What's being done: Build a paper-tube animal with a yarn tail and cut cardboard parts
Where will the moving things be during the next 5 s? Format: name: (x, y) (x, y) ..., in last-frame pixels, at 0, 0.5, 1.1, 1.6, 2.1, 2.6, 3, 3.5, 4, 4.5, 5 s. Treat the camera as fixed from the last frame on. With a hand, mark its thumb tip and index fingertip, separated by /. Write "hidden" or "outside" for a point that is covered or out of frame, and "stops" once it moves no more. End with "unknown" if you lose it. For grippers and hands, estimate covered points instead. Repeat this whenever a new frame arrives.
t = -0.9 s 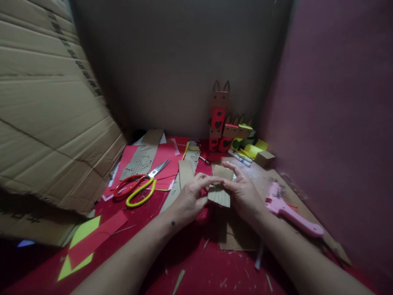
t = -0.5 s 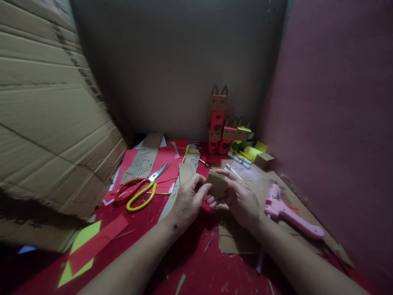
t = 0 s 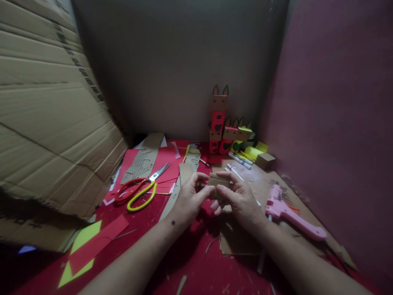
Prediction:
small folded cardboard strip: (219, 184) (216, 183) (211, 178) (217, 184) (219, 179) (214, 197) (211, 188) (210, 187) (220, 186) (224, 191) (224, 196)
left hand: (213, 186)/(210, 182) (215, 191)/(216, 172) (208, 182)/(211, 178) (211, 190)/(217, 187) (205, 184)/(209, 182) (207, 178)/(210, 175) (203, 181)/(207, 176) (205, 179)/(212, 181) (215, 186)/(225, 173) (229, 208)/(226, 175) (230, 216)/(230, 181)
right hand: (218, 186)/(217, 176) (228, 174)/(217, 170) (221, 189)/(217, 168) (225, 194)/(217, 165) (230, 176)/(223, 162) (224, 190)/(211, 178) (215, 206)/(209, 171) (217, 191)/(212, 172) (226, 178)/(217, 180) (229, 173)/(218, 180) (223, 172)/(215, 185)

